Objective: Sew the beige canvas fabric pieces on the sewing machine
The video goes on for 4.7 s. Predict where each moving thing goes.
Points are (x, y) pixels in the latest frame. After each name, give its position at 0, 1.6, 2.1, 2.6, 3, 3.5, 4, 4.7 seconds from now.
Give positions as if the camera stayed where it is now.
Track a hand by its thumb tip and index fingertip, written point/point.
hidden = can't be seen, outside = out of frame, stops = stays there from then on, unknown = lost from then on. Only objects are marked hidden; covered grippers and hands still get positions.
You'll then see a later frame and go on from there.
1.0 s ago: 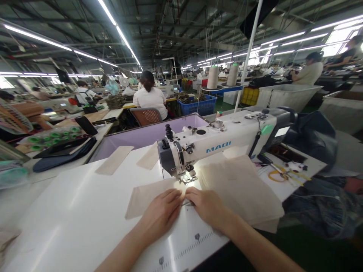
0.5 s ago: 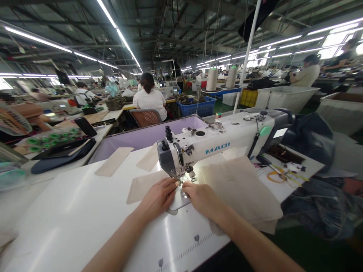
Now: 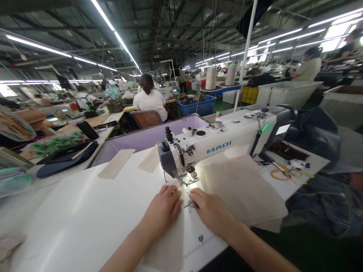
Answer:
beige canvas fabric piece: (172, 230) (176, 197) (151, 172) (153, 168) stops
beige canvas fabric piece: (243, 189) (243, 189) (226, 202) (206, 218) (176, 228) (173, 216) (171, 215) (170, 215)
left hand: (180, 200)/(183, 199) (187, 222)/(187, 200) (174, 195)/(173, 201) (184, 260)/(196, 248) (149, 247)/(158, 253) (146, 220)/(145, 234) stops
right hand: (195, 204)/(188, 201) (221, 215)/(218, 209) unknown

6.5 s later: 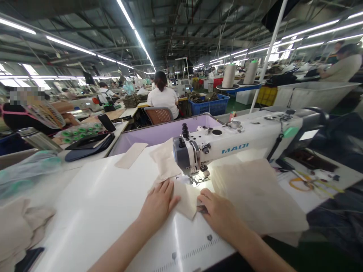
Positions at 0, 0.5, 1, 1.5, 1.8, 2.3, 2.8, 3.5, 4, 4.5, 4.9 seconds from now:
beige canvas fabric piece: (180, 195) (182, 188) (183, 186) (183, 186) (183, 184) (179, 176) (175, 166) (172, 165) (163, 199) (164, 204) (164, 204)
small metal thread snips: (201, 209) (198, 208) (197, 207) (196, 203) (196, 203) (197, 203) stops
left hand: (177, 196)/(175, 184) (187, 181)/(186, 169) (187, 179)/(186, 168) (187, 179)/(187, 168) (186, 178)/(185, 177) (190, 199)/(197, 194) (187, 188)/(193, 182) (186, 188)/(192, 180) (187, 194)/(194, 197) (191, 197)/(194, 186) (191, 195)/(194, 186)
right hand: (204, 207)/(200, 207) (200, 208)/(195, 201) (198, 208)/(194, 201) (198, 203)/(196, 200) (198, 202)/(197, 201) (200, 201)/(194, 195) (200, 198)/(193, 193) (200, 200)/(194, 194) stops

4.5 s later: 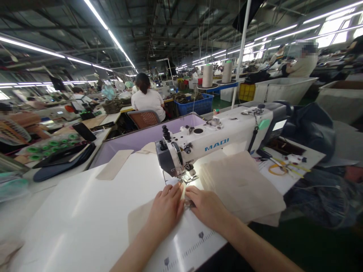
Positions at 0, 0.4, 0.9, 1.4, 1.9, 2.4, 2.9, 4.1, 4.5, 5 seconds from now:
beige canvas fabric piece: (153, 212) (154, 212) (153, 214) (153, 212) (157, 206) (154, 196) (153, 190) (162, 216) (177, 213) (174, 217)
small metal thread snips: (189, 203) (189, 203) (190, 204) (189, 203) (192, 207) (188, 194) (189, 196) (190, 203) (201, 196) (195, 201)
left hand: (181, 199)/(184, 188) (182, 198)/(184, 188) (181, 198)/(184, 187) (181, 198)/(183, 189) (183, 212)/(190, 200) (180, 198)/(185, 189) (178, 193)/(182, 184) (166, 205)/(181, 197) (159, 204)/(155, 209) (154, 213)/(151, 217)
right hand: (190, 204)/(185, 199) (191, 203)/(185, 197) (192, 203)/(184, 197) (191, 202)/(185, 198) (195, 204)/(192, 204) (191, 191)/(187, 192) (191, 196)/(189, 195) (197, 205)/(190, 202) (199, 195)/(193, 192) (194, 205)/(189, 187)

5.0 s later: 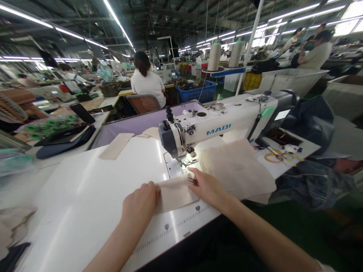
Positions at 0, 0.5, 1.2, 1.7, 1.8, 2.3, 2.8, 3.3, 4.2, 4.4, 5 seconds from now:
beige canvas fabric piece: (173, 193) (173, 192) (174, 192) (166, 194) (164, 198) (158, 181) (157, 178) (159, 177) (155, 172) (155, 168) (153, 162)
small metal thread snips: (193, 181) (197, 178) (195, 186) (198, 197) (197, 197) (190, 184) (191, 185) (190, 185) (187, 181) (186, 177) (188, 181)
left hand: (154, 189)/(151, 193) (170, 183)/(176, 171) (171, 184)/(169, 171) (177, 191)/(186, 180) (186, 195)/(193, 183) (180, 179)/(186, 170) (180, 177)/(187, 168) (179, 177)/(186, 167) (181, 184)/(188, 176) (177, 178)/(185, 171) (176, 173)/(181, 167)
right hand: (191, 185)/(187, 169) (193, 180)/(191, 173) (192, 194)/(185, 171) (195, 196)/(195, 198) (196, 196)/(195, 197) (190, 182)/(185, 184) (189, 182)/(184, 183) (189, 183)/(185, 183) (189, 179)/(182, 179) (188, 175)/(182, 177) (189, 179)/(183, 178)

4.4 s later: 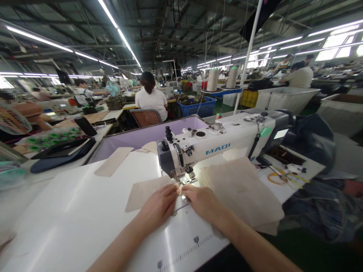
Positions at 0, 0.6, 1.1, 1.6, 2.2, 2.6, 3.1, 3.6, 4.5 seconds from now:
beige canvas fabric piece: (151, 193) (149, 185) (149, 186) (147, 196) (184, 236) (185, 232) (180, 217) (176, 205) (140, 162)
beige canvas fabric piece: (239, 190) (239, 190) (239, 190) (239, 190) (239, 190) (239, 190) (239, 190) (239, 190) (232, 195)
small metal thread snips: (185, 199) (187, 203) (187, 203) (187, 202) (190, 214) (189, 211) (184, 199) (195, 203) (226, 219)
left hand: (176, 200)/(184, 192) (174, 194)/(181, 187) (174, 192)/(181, 184) (174, 194)/(177, 186) (178, 211)/(184, 203) (178, 211)/(183, 202) (176, 199)/(177, 195) (189, 232)/(189, 209) (196, 217)/(206, 196)
right hand: (187, 196)/(181, 199) (189, 201)/(182, 200) (189, 202)/(182, 200) (189, 202)/(181, 201) (193, 210)/(185, 207) (191, 207)/(185, 207) (186, 198)/(181, 199) (198, 202)/(194, 202) (225, 218)/(216, 218)

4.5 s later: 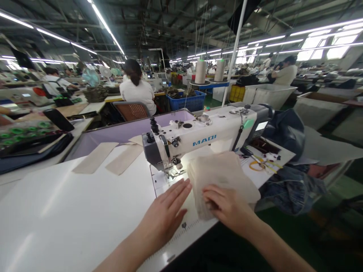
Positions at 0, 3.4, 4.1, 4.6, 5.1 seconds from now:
beige canvas fabric piece: (217, 184) (154, 211) (155, 209) (156, 211) (160, 210)
small metal thread snips: (211, 205) (185, 194) (185, 193) (185, 194) (187, 196)
right hand: (210, 204)/(202, 205) (181, 195)/(180, 200) stops

